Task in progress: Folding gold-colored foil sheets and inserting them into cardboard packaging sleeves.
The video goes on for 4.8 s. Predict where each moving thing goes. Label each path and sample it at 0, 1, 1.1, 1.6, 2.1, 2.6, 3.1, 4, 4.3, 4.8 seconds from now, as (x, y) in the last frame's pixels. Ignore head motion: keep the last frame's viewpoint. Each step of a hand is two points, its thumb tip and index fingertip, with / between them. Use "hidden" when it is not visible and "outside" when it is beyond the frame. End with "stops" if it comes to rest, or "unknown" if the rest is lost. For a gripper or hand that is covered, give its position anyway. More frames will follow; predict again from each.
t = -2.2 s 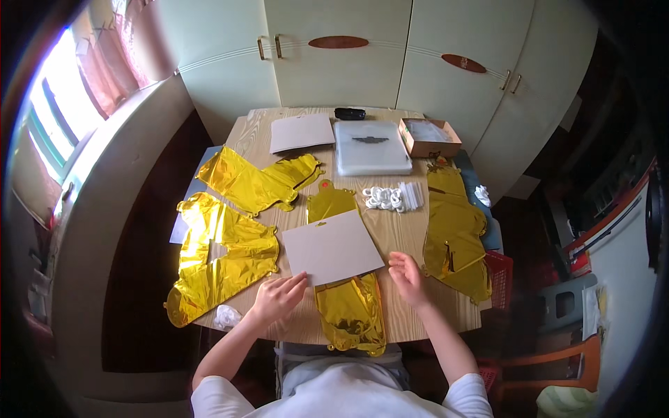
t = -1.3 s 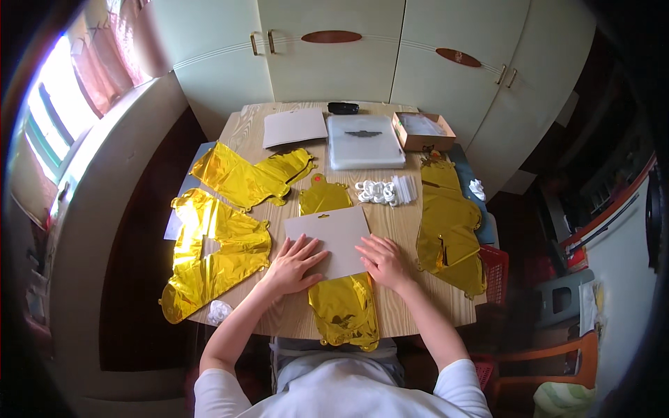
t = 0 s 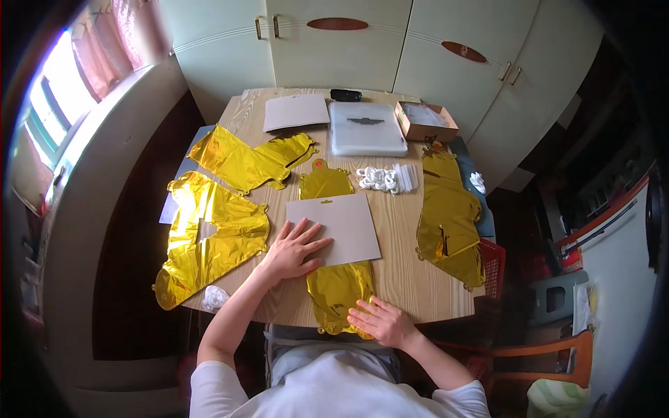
printed cardboard backing card: (332, 230) (338, 264) (338, 263) (338, 263) (338, 263) (338, 263) (339, 263) (339, 251) (338, 262) (339, 262)
gold foil balloon sheet: (337, 272) (340, 308) (339, 307) (341, 306) (340, 306) (339, 307) (340, 306) (342, 272) (340, 254) (339, 253)
left hand: (319, 262)/(329, 238) (321, 295)/(335, 272) (320, 294)/(336, 272) (320, 288)/(332, 269) (309, 308)/(320, 288) (304, 335)/(316, 296) (305, 329)/(315, 295) (308, 299)/(304, 296) (313, 291)/(308, 291) (312, 286)/(305, 286)
right hand: (363, 326)/(351, 317) (376, 348)/(368, 305) (376, 336)/(367, 295) (375, 327)/(365, 293) (372, 324)/(364, 293) unknown

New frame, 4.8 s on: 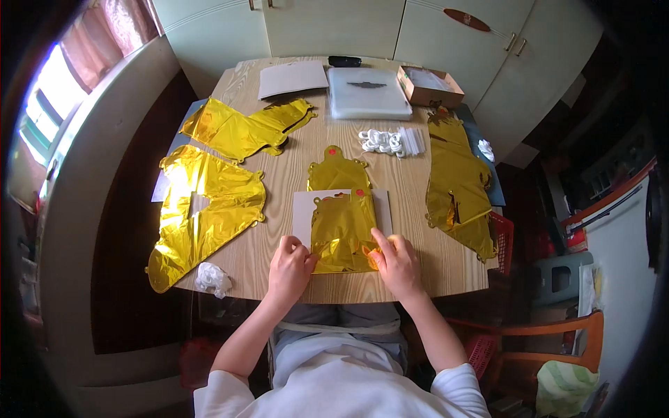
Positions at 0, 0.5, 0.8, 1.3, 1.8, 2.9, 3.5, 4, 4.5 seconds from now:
left hand: (313, 258)/(306, 258) (322, 260)/(319, 248) (365, 302)/(361, 259) unknown
right hand: (373, 255)/(375, 231) (379, 253)/(371, 241) (379, 254)/(372, 241) (372, 265)/(374, 253) (376, 265)/(379, 250) (369, 224)/(370, 201) (352, 229)/(355, 196) (361, 190)/(370, 156) (361, 218)/(371, 197)

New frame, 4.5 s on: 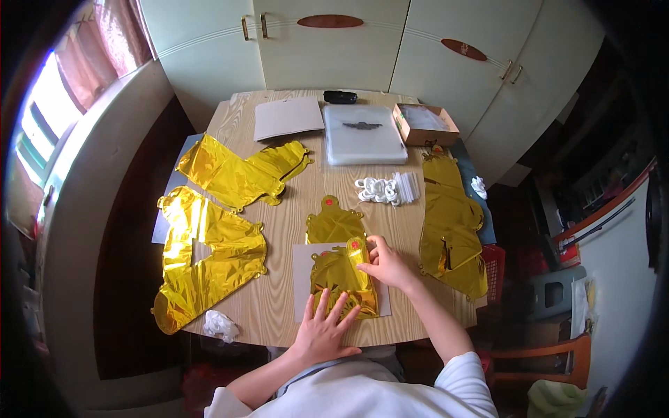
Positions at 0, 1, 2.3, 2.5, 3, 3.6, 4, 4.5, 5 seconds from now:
printed cardboard backing card: hidden hidden (344, 274) (362, 232) (416, 206) (434, 232) (352, 336) (340, 318) (341, 316)
right hand: (358, 266)/(367, 244) (360, 254)/(359, 240) (377, 238)/(373, 231) (407, 206)/(407, 200) (478, 225)/(480, 220) (483, 276)/(486, 272) (399, 360)/(401, 362) (390, 330)/(384, 326) (359, 253)/(356, 233)

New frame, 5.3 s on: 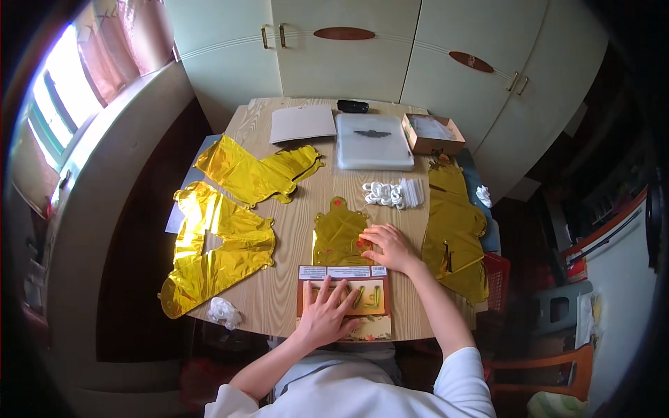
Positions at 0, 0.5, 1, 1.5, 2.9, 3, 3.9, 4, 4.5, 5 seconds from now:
gold foil balloon sheet: (342, 246) (342, 240) (343, 239) (343, 236) (343, 285) (343, 285) (345, 287) (346, 287) (345, 282) (341, 287)
right hand: (363, 254)/(362, 235) (363, 253)/(360, 232) (354, 236)/(368, 207) (356, 242)/(360, 228) (363, 275)/(358, 272) (363, 277)/(358, 274) (365, 283)/(364, 281) (367, 284)/(366, 283) (351, 289)/(351, 267) (353, 297)/(349, 269)

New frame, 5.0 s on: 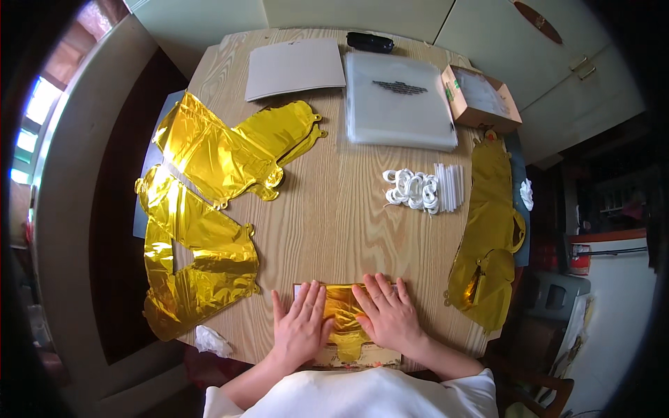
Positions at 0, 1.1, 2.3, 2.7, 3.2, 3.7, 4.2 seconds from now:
left hand: (332, 322)/(321, 289) (349, 302)/(359, 270) (349, 294)/(360, 265) (351, 318)/(367, 292) (350, 335)/(359, 300) (338, 333)/(330, 290) (345, 324)/(345, 287)
right hand: (359, 319)/(356, 287) (347, 337)/(357, 298) (349, 347)/(353, 324) (347, 362)/(351, 336) (361, 316)/(368, 294) (354, 336)/(369, 296) (354, 334)/(368, 293)

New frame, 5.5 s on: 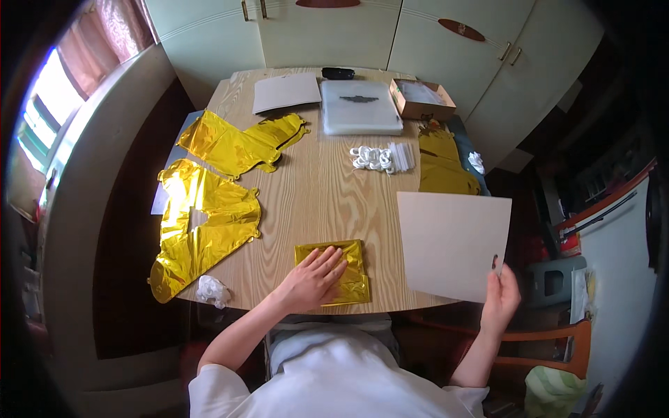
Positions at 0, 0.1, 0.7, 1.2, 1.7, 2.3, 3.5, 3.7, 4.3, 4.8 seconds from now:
printed cardboard backing card: (453, 246) (448, 240) (380, 251) (353, 261) (350, 255) (349, 255) (335, 268) (324, 280) (319, 292) (289, 278)
gold foil balloon sheet: (333, 274) (331, 275) (309, 287) (336, 259) (345, 257) (347, 258) (328, 272) (317, 283) (312, 298) (283, 289)
left hand: (340, 293)/(343, 259) (341, 304)/(341, 264) (298, 314)/(304, 296) (316, 257)/(331, 259) (320, 255)/(318, 238) (337, 288)/(338, 235) (286, 298)/(281, 280) (280, 311)/(279, 299) (294, 319)/(299, 316) (273, 312)/(276, 311)
right hand: (491, 274)/(492, 264) (485, 264)/(489, 248) (415, 259)/(415, 242) (380, 271)/(383, 253) (356, 269)/(361, 233) (354, 282)/(361, 233) (346, 303)/(342, 244) (342, 313)/(329, 255) (343, 307)/(322, 257) (356, 130)/(355, 111)

